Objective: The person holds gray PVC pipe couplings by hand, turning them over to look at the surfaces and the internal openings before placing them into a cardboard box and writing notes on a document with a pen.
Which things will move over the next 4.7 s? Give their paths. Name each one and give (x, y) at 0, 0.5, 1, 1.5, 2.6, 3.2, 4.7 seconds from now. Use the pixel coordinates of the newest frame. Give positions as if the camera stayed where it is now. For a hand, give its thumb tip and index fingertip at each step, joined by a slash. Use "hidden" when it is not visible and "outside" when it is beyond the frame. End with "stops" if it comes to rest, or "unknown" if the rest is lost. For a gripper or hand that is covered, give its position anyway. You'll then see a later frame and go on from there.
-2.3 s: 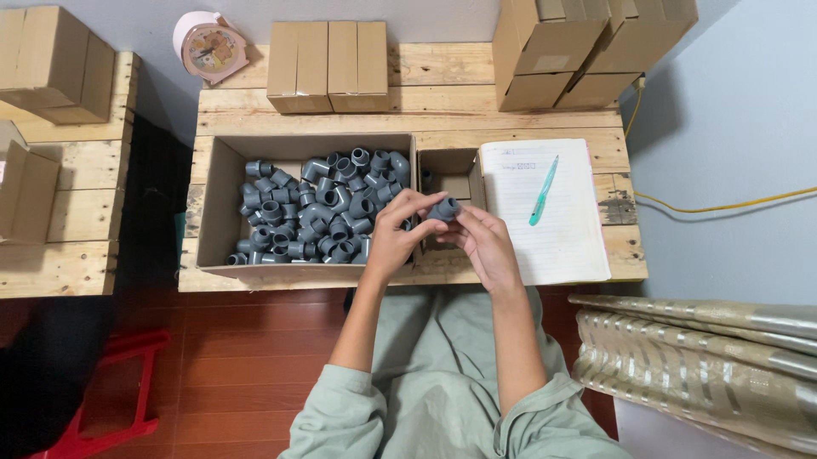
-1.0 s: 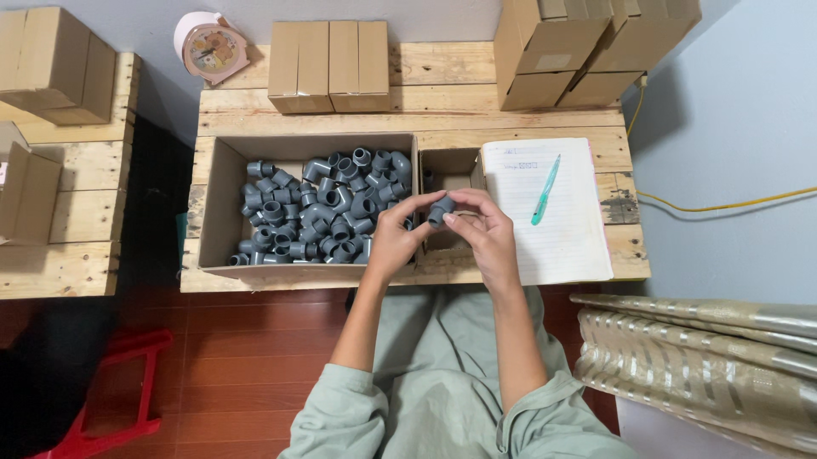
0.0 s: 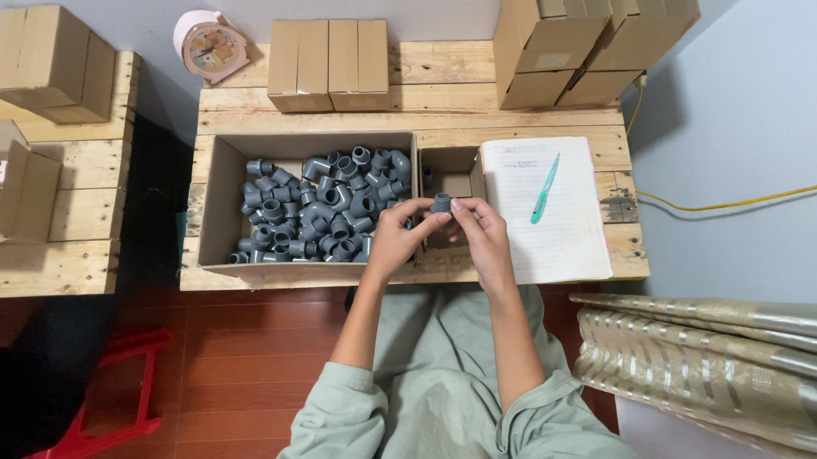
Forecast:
left hand: (448, 218)/(442, 205) (451, 218)/(445, 199) (451, 226)/(446, 192) (443, 224)/(445, 192) (446, 221)/(444, 186) (439, 212)/(434, 181) (431, 206)/(436, 195)
right hand: (455, 203)/(447, 204) (457, 210)/(446, 205) (457, 216)/(452, 199) (457, 219)/(453, 200) (442, 219)/(447, 195) (460, 213)/(456, 195) (455, 214)/(448, 200)

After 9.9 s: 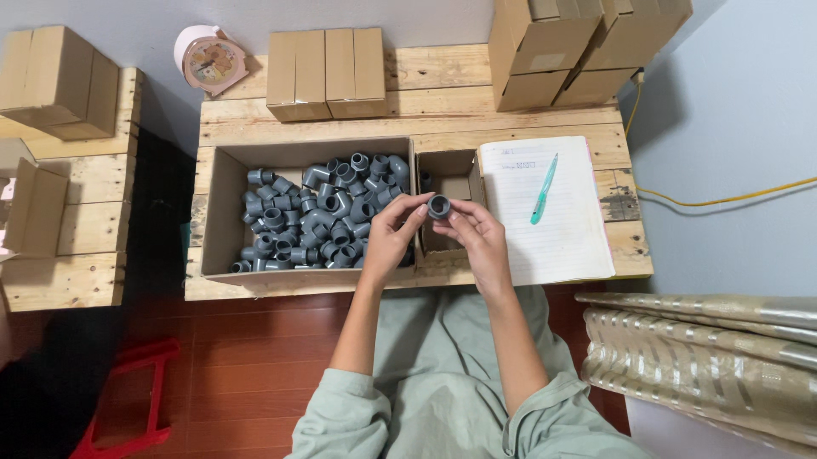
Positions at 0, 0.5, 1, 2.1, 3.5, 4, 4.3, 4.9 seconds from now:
left hand: (424, 206)/(432, 192) (430, 210)/(434, 195) (427, 207)/(434, 192) (440, 218)/(434, 193) stops

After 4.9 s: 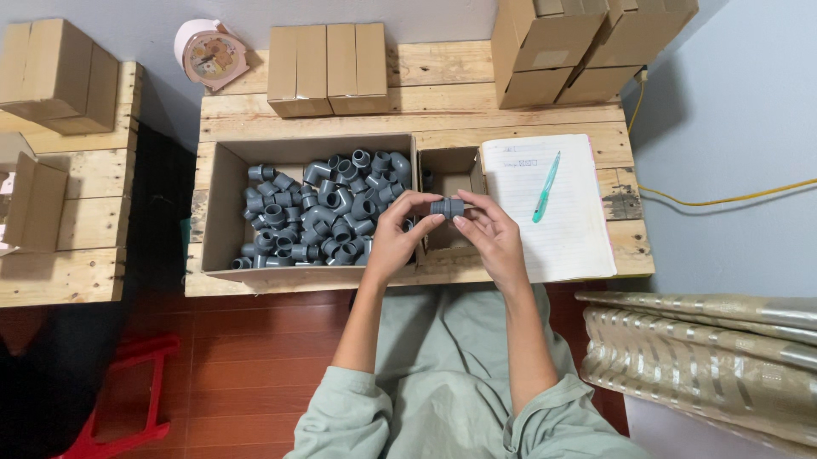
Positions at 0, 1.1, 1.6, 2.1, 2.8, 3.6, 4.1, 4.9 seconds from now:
gray PVC pipe coupling: (447, 208) (447, 209) (447, 209) (447, 209) (452, 216) (435, 191) (432, 191) (427, 192)
left hand: (442, 216)/(439, 196) (442, 218)/(440, 196) (442, 219)/(438, 198) (446, 222)/(440, 193) (451, 228)/(444, 187) (426, 218)/(422, 178) (426, 218)/(424, 176) (423, 207)/(418, 175)
right hand: (457, 220)/(458, 191) (458, 219)/(459, 193) (458, 222)/(459, 193) (457, 222)/(459, 195) (446, 220)/(448, 201) (440, 196)/(434, 185) (441, 199)/(432, 186) (457, 177)/(454, 154)

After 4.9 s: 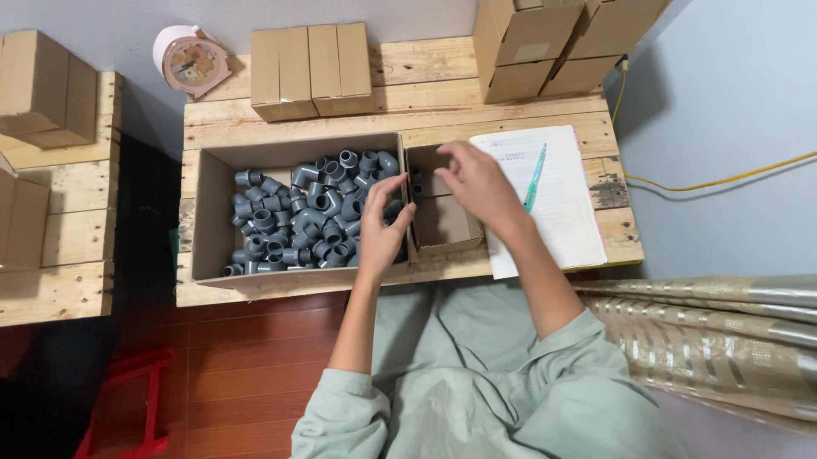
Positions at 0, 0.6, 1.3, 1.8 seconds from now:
teal pen: (535, 179) (544, 171) (550, 135) (541, 137)
left hand: (412, 205)/(406, 173) (526, 292)/(537, 267) (517, 279)/(530, 258) (512, 277)/(529, 255)
right hand: (444, 173)/(440, 151) (555, 155)/(549, 141) (525, 134)/(525, 139) (518, 134)/(519, 141)

